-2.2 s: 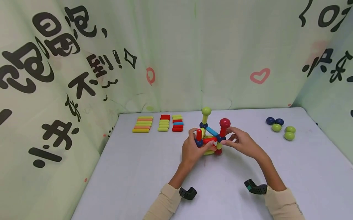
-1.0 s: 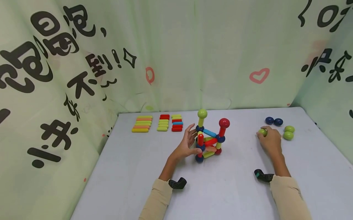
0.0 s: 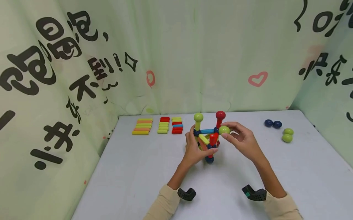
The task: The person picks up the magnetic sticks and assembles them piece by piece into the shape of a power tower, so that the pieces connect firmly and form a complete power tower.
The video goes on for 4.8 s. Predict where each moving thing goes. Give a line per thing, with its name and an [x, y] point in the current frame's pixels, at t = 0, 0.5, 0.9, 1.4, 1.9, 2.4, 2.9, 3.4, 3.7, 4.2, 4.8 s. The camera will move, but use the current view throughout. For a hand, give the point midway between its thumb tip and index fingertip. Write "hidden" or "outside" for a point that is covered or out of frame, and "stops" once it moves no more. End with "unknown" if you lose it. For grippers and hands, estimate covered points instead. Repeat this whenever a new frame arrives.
magnetic stick and ball tower: [208, 140] [207, 140] [207, 140] [207, 141] [206, 141] [206, 141] [205, 141] [200, 145] stops
green magnetic ball: [224, 131] [213, 133] [215, 132] [216, 133] [216, 133] [216, 133] [216, 134] [212, 139] stops
long yellow magnetic stick: [141, 133] [141, 133] [141, 133] [141, 133] [141, 133] [140, 135] [149, 129] [183, 124] [189, 125] [196, 133] [196, 133]
left hand: [209, 134] [209, 135] [209, 136] [202, 134] [155, 135] [147, 136] [157, 130] [188, 126] [193, 127] [195, 133] [180, 130]
right hand: [227, 129] [216, 133] [218, 133] [221, 137] [217, 142] [214, 143] [210, 146] [201, 153] stops

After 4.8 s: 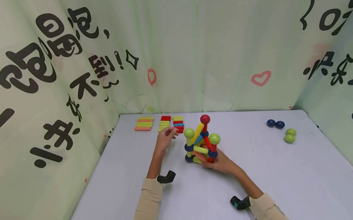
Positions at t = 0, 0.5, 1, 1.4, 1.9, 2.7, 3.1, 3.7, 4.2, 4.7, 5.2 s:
magnetic stick and ball tower: [202, 145] [206, 147] [207, 147] [208, 142] [208, 142] [206, 141] [205, 141] [210, 141] stops
green magnetic ball: [215, 139] [221, 136] [223, 132] [222, 119] [221, 119] [214, 118] [215, 117] [214, 117] [208, 120] [202, 122] [200, 121]
long yellow magnetic stick: [197, 133] [201, 131] [199, 133] [204, 136] [205, 136] [204, 139] [204, 139] [210, 141] [214, 144] [219, 141] hidden
long pink magnetic stick: [143, 129] [143, 129] [144, 133] [158, 128] [184, 119] [202, 124] [205, 126] [207, 128] [205, 130] [204, 136] [207, 136]
long green magnetic stick: [144, 126] [144, 126] [144, 126] [144, 126] [144, 126] [144, 126] [144, 126] [144, 126] [144, 126] [145, 130] [158, 124]
left hand: [181, 129] [151, 131] [148, 134] [163, 130] [189, 118] [202, 128] [204, 129] [189, 125] [151, 126] [149, 130] [163, 125]
right hand: [205, 154] [209, 156] [214, 155] [223, 143] [213, 148] [209, 152] [208, 151] [213, 153] [217, 156] [221, 151] [218, 149]

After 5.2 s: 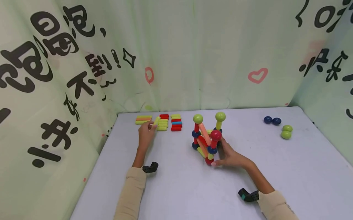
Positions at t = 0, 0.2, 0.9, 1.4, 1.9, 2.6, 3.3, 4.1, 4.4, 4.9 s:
long green magnetic stick: [156, 122] [172, 121] [199, 114] [206, 122] [206, 125] stops
short green magnetic stick: [162, 129] [162, 129] [162, 129] [162, 129] [162, 129] [163, 129] [185, 113] [206, 117] stops
left hand: [161, 124] [177, 120] [203, 119] [205, 125] [206, 125] [169, 129] [190, 113] [211, 116] [211, 117] [179, 121]
right hand: [216, 146] [212, 147] stops

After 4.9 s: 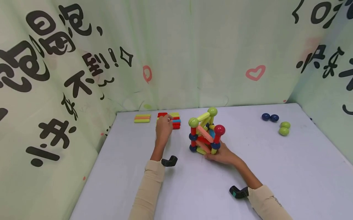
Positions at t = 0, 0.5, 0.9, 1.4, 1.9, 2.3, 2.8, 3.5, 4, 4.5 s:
magnetic stick and ball tower: [205, 135] [205, 134] [206, 135] [205, 135] [206, 136] [207, 135] [207, 143] [204, 145] stops
green magnetic ball: [194, 123] [194, 122] [193, 122] [193, 122] [194, 124] [195, 125] [198, 140] [208, 143] stops
long pink magnetic stick: [205, 134] [205, 133] [205, 133] [205, 133] [207, 136] [207, 135] [210, 143] hidden hidden hidden
short green magnetic stick: [203, 117] [203, 116] [203, 116] [205, 115] [205, 115] [204, 118] [199, 127] [200, 133] stops
short green magnetic stick: [161, 126] [161, 128] [181, 112] [196, 118] [209, 127] [207, 127] [210, 134] [213, 132] stops
short red magnetic stick: [176, 127] [176, 127] [176, 127] [176, 127] [176, 127] [176, 127] [176, 127] [188, 110] [201, 114] [208, 124]
left hand: [178, 120] [168, 127] [186, 114] [203, 118] [213, 127] [189, 115] [179, 128] [193, 112] [204, 112] [211, 121]
right hand: [208, 144] [208, 143] [208, 142] [208, 143] [207, 144] [209, 145] [211, 151] stops

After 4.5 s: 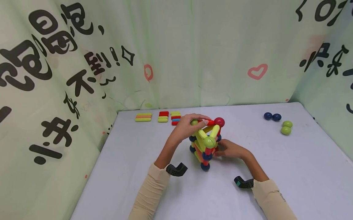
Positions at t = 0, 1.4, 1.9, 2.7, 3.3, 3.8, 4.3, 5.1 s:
magnetic stick and ball tower: [206, 144] [206, 144] [206, 144] [206, 144] [208, 142] [216, 130] [213, 129] [212, 129]
green magnetic ball: [210, 142] [210, 142] [210, 142] [210, 142] [211, 141] [210, 126] [203, 122] [203, 122]
short green magnetic stick: [202, 134] [201, 132] [201, 132] [201, 132] [203, 131] [209, 116] [206, 113] [208, 113]
short green magnetic stick: [215, 131] [215, 131] [215, 132] [216, 132] [217, 131] [221, 121] [216, 120] [216, 120]
short red magnetic stick: [209, 123] [207, 122] [207, 122] [208, 123] [210, 122] [220, 112] stops
short red magnetic stick: [174, 123] [178, 124] [182, 110] [194, 113] [197, 111] [210, 98] stops
short blue magnetic stick: [176, 120] [176, 120] hidden hidden [178, 120] [185, 120] [201, 111] [202, 112]
left hand: [212, 120] [182, 126] [189, 112] [196, 112] [182, 121] [191, 120] [205, 112] [196, 111]
right hand: [215, 149] [215, 148] [215, 148] [215, 148] [217, 146] [223, 140] [217, 139] [217, 140]

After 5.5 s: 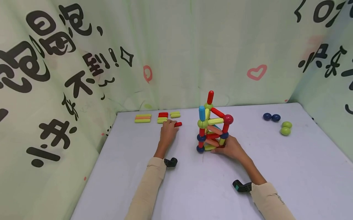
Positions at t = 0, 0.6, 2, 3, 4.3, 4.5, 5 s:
magnetic stick and ball tower: [212, 130] [205, 128] [200, 133] stops
green magnetic ball: [202, 123] [193, 118] hidden [188, 116] [188, 116] [188, 116] [188, 120]
long pink magnetic stick: [215, 130] [204, 129] [196, 131] [197, 131] stops
short green magnetic stick: [207, 114] [202, 112] [200, 114] stops
short green magnetic stick: [216, 121] [205, 121] [196, 123] [196, 122] [197, 122] [197, 122] [199, 124]
short red magnetic stick: [210, 97] [213, 98] [214, 103] [214, 103] [213, 104] [214, 104] [211, 103]
short blue magnetic stick: [202, 113] [193, 108] [188, 106] [189, 107] [189, 107] [189, 106] [188, 109]
short red magnetic stick: [178, 125] [173, 110] [208, 120] [208, 120] [208, 120] [208, 120] [211, 120]
green magnetic ball: [285, 131] [285, 131] hidden [248, 114] [216, 94] [216, 94] [214, 92]
dark blue magnetic ball: [267, 117] [267, 117] [267, 117] hidden hidden hidden [259, 118]
left hand: [183, 125] [180, 112] [190, 112] [194, 113] [198, 120] [201, 126] [202, 129]
right hand: [217, 141] [210, 141] [280, 123] [250, 113] [255, 102] [264, 110] [259, 118]

